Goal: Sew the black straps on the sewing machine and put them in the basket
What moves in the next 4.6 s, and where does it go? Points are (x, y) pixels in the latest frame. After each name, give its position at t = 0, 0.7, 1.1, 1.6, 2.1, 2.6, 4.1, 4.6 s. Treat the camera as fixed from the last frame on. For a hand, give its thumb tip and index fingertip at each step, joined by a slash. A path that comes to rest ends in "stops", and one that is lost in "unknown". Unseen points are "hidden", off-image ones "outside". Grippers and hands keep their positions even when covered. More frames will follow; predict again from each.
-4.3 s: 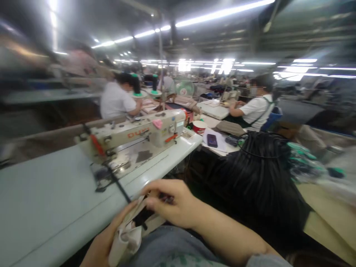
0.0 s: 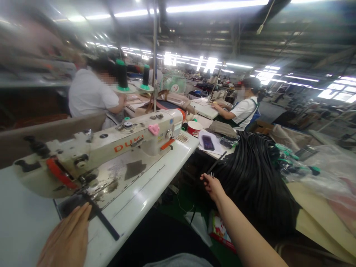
black strap: hidden (105, 208) (98, 199) (88, 191) hidden hidden (21, 199) (31, 207)
black strap: (216, 164) (192, 162) (178, 167) (145, 184) (129, 201) (120, 211) (124, 189) (125, 189)
small thread snips: (210, 177) (199, 167) (188, 171) (160, 202) (149, 212) (144, 220) (145, 196) (145, 197)
right hand: (202, 172)/(202, 176) (186, 164)/(188, 165) (172, 172)/(176, 168) (145, 209)/(148, 209) (136, 219)/(136, 215) (129, 228)/(129, 226) (131, 200)/(133, 201) (133, 200)/(135, 202)

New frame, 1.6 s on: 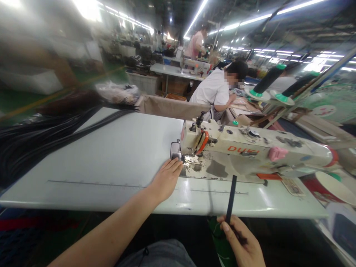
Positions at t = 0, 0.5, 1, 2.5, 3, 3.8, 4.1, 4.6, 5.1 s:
black strap: (182, 159) hidden hidden (165, 138) (166, 146) (136, 170) (132, 188) (139, 190) (136, 195)
black strap: (231, 200) (208, 196) (198, 196) (207, 181) (207, 183) (207, 182) (207, 183) (217, 176) (217, 176)
small thread snips: (240, 237) (220, 227) (212, 227) (220, 207) (220, 208) (220, 206) (220, 202) (225, 193) (229, 196)
left hand: (173, 173)/(183, 165) (176, 168)/(183, 162) (180, 152)/(185, 151) (177, 165)/(179, 164) (186, 174)/(182, 166) (184, 189)/(184, 177) (186, 192)/(188, 180) (187, 188)/(187, 182) (188, 188)/(189, 180)
right hand: (222, 223)/(219, 222) (209, 219)/(205, 213) (201, 218)/(196, 213) (209, 197)/(206, 197) (210, 199)/(207, 200) (211, 197)/(207, 199) (211, 197)/(208, 198) (216, 186)/(215, 186) (219, 187)/(216, 186)

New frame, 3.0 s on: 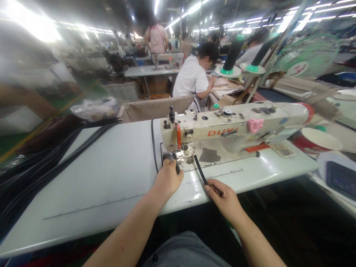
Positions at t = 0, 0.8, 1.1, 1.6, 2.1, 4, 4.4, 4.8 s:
black strap: (154, 148) (128, 181) (129, 199) (137, 199) (135, 205) (185, 175) (185, 176) (186, 179)
black strap: (201, 171) (201, 171) (201, 172) (209, 162) (209, 162) hidden (210, 161) (210, 161)
small thread snips: (217, 191) (217, 189) (217, 186) (219, 176) (224, 178) hidden hidden hidden
left hand: (180, 169)/(176, 163) (181, 184)/(178, 173) (184, 186)/(183, 174) (184, 182)/(183, 177) (184, 182)/(184, 174) (178, 170)/(182, 167) (173, 171)/(181, 167) (171, 175)/(182, 168)
right hand: (206, 186)/(205, 187) (206, 184)/(205, 187) (206, 184)/(205, 185) (209, 172)/(209, 172) (212, 172)/(211, 171) unknown

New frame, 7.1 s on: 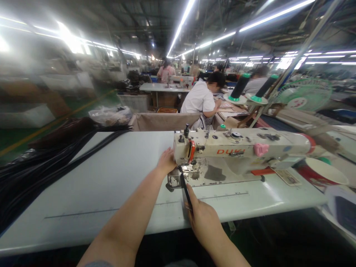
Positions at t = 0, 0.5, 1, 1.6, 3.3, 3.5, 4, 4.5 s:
black strap: hidden hidden hidden (163, 143) hidden (63, 170) stops
black strap: (186, 190) (183, 182) (182, 180) (181, 177) (181, 172) (180, 172) (180, 168) (180, 172)
small thread snips: (188, 208) (185, 200) (184, 198) (184, 193) hidden hidden hidden hidden
right hand: (190, 204)/(186, 185) (187, 198)/(185, 185) (187, 196)/(185, 184) (182, 192)/(179, 191) (187, 197)/(185, 184) stops

